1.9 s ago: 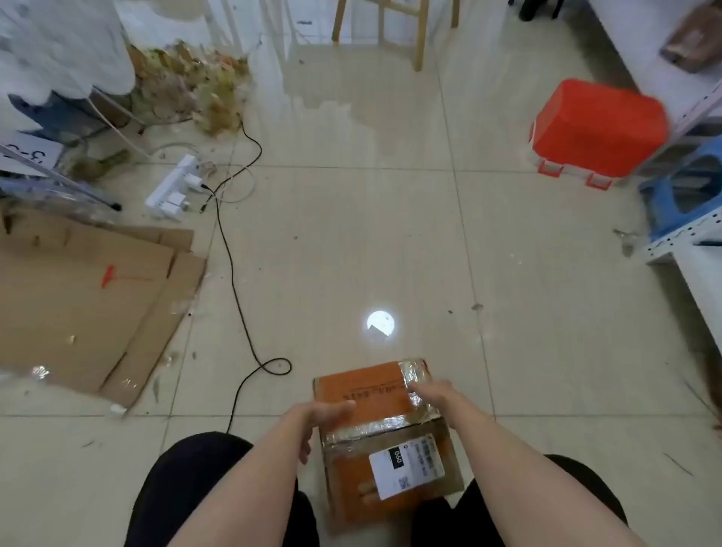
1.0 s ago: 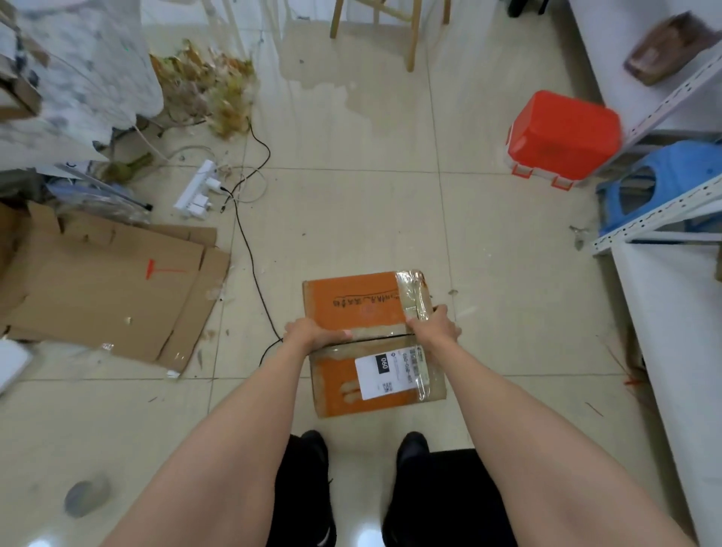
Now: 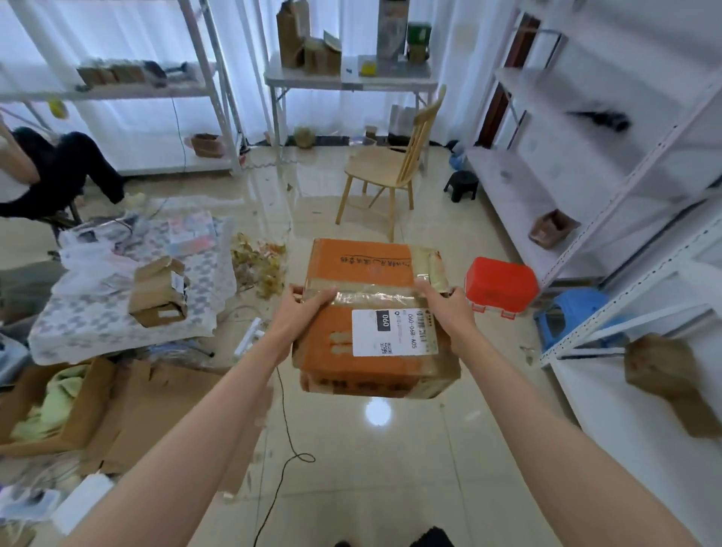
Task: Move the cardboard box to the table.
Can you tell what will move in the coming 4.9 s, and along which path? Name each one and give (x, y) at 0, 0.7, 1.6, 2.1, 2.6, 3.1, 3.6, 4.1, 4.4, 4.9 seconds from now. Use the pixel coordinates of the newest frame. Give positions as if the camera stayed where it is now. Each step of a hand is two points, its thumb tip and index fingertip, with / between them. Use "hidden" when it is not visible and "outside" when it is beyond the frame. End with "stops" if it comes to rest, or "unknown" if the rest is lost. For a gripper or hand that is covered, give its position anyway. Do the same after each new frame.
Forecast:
orange cardboard box: (376, 318) (404, 203) (364, 88) (360, 73) (359, 57) (328, 43) (311, 26) (320, 26) (327, 28) (332, 29)
left hand: (335, 287)/(311, 291) (365, 169)/(340, 185) (333, 61)/(317, 77) (334, 49)/(320, 62) (340, 36)/(329, 50) (310, 24)/(301, 38) (294, 9)/(288, 20) (307, 16)/(300, 24) (312, 15)/(307, 26) (310, 24)/(312, 34)
right hand: (417, 276)/(439, 294) (443, 180)/(445, 172) (389, 65)/(398, 67) (381, 53)/(391, 57) (378, 45)/(387, 48) (344, 32)/(352, 35) (326, 17)/(337, 23) (330, 18)/(334, 26) (337, 22)/(341, 29) (342, 23)/(347, 30)

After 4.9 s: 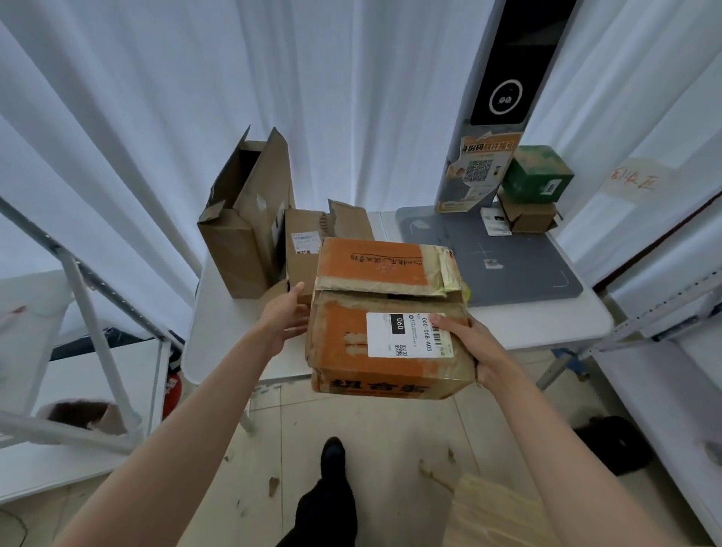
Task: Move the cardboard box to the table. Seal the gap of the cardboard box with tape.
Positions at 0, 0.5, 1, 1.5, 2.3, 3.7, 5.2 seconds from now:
orange cardboard box: (387, 318) (383, 258) (396, 258) (387, 275) (342, 311) (355, 322) (346, 287)
yellow tape roll: (465, 293) (465, 293) (465, 293) (465, 293) (465, 293) (465, 293) (441, 283)
small brown box with torn flaps: (322, 233) (322, 233) (332, 217) (348, 208) stops
left hand: (303, 283)/(311, 298) (312, 285)/(310, 301) (329, 260)/(330, 278) (323, 236)/(325, 255) (307, 280)/(295, 291) (315, 300)/(291, 293) (333, 259)/(324, 249)
right hand: (428, 319)/(433, 313) (416, 255)/(418, 259) (428, 248)/(431, 253) (420, 267)/(421, 274) (371, 310)/(383, 301) (398, 303)/(417, 311) (440, 284)/(439, 289)

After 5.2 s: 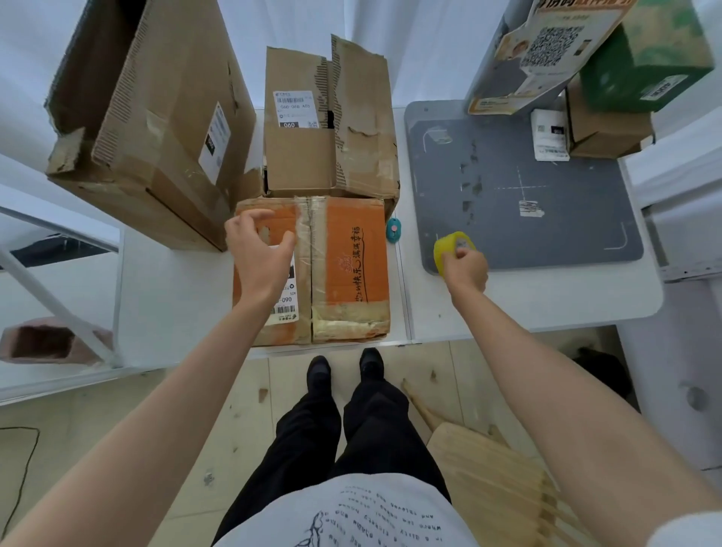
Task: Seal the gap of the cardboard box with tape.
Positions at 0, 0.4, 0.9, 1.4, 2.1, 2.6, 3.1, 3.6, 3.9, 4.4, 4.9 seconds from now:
yellow tape roll: (453, 253) (400, 224) (335, 231) (330, 246) (331, 240) (347, 248) (367, 273) (384, 293) (391, 300) (400, 314) (427, 321)
left hand: (290, 232)/(276, 214) (342, 223)/(330, 207) (356, 246)/(313, 205) (300, 216)/(294, 196) (305, 231)/(300, 229) (284, 221)/(282, 221) (308, 249)/(299, 249) (322, 278)/(316, 276) (323, 287)/(324, 289) (322, 304)/(320, 306) (315, 310)/(316, 312)
right hand: (451, 254)/(449, 266) (425, 217)/(422, 222) (369, 233)/(370, 228) (327, 287)/(334, 261) (331, 283)/(344, 261) (335, 262)/(345, 246) (349, 272)/(359, 256) (364, 297)/(374, 278) (372, 306)/(383, 291) (395, 285)/(394, 296) (399, 301)/(417, 305)

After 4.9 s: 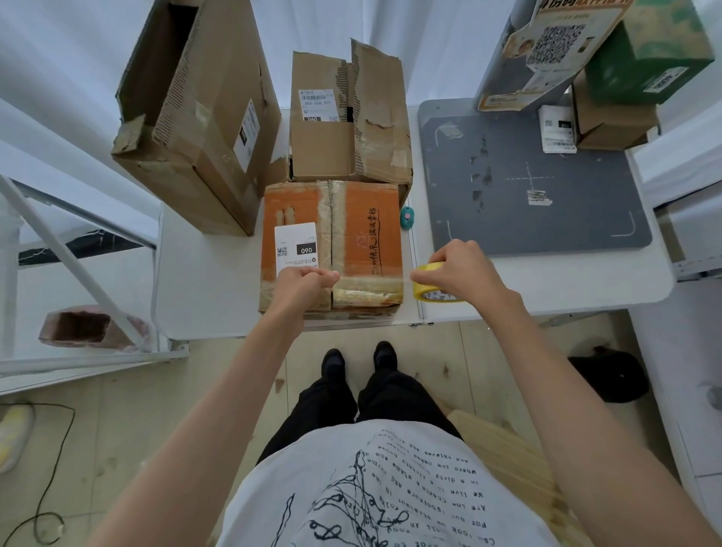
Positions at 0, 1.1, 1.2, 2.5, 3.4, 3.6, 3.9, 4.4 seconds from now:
left hand: (336, 276)/(337, 278) (343, 283)/(339, 287) (342, 282)/(339, 286) (341, 271)/(341, 276) (334, 271)/(338, 276) (333, 268)/(337, 272) (363, 284)/(342, 277) (354, 290)/(327, 277)
right hand: (412, 271)/(429, 276) (407, 276)/(430, 278) (408, 275)/(430, 277) (411, 274)/(428, 279) (398, 274)/(424, 287) (393, 278)/(422, 287) stops

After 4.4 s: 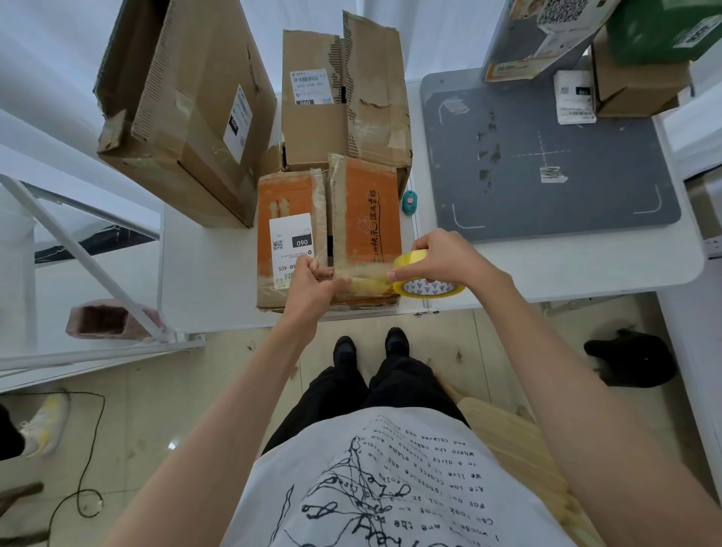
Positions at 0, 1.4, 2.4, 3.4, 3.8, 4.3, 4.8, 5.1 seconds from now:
left hand: (349, 282)/(320, 271) (336, 270)/(332, 280) (336, 280)/(329, 286) (338, 277)/(324, 274) (378, 279)/(352, 281) (351, 262)/(351, 275) (342, 263)/(356, 270) (349, 261)/(359, 265)
right hand: (386, 274)/(413, 267) (400, 265)/(426, 265) (392, 277)/(420, 275) (390, 278)/(421, 272) (391, 278)/(419, 271) (398, 276)/(420, 283) stops

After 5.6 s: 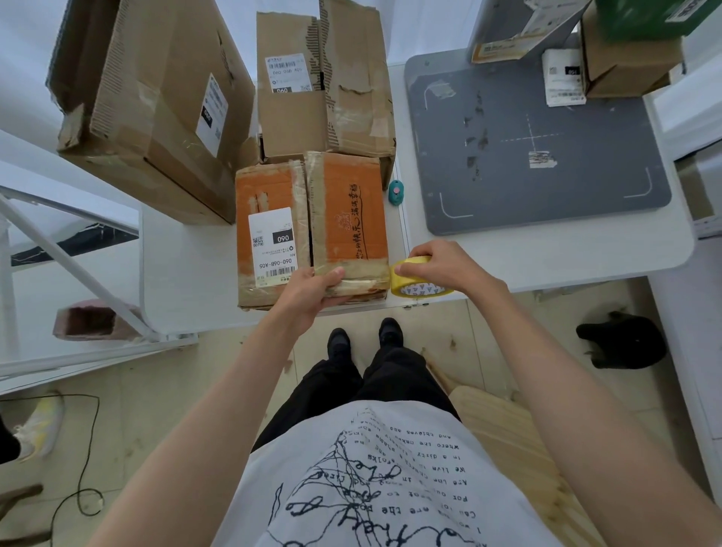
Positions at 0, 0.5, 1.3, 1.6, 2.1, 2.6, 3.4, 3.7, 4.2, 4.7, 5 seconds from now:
small teal cutter: (396, 192) (396, 192) (396, 192) (394, 189) (394, 221) (402, 198) (439, 233) (448, 260) (410, 284) (409, 281) (406, 287)
left hand: (345, 273)/(343, 281) (340, 271)/(339, 274) (344, 273)/(335, 278) (332, 263)/(327, 283) (309, 267)/(314, 271) (309, 272)/(307, 271) (409, 254)/(415, 245) (410, 273)/(412, 267) (416, 265)/(421, 269) stops
right hand: (395, 267)/(407, 269) (391, 270)/(407, 270) (406, 204)/(409, 198) (395, 208)/(397, 186) (407, 216)/(401, 209) (406, 204)/(411, 194) (439, 234)/(438, 227) (448, 262)/(447, 259) (407, 282)/(408, 274) stops

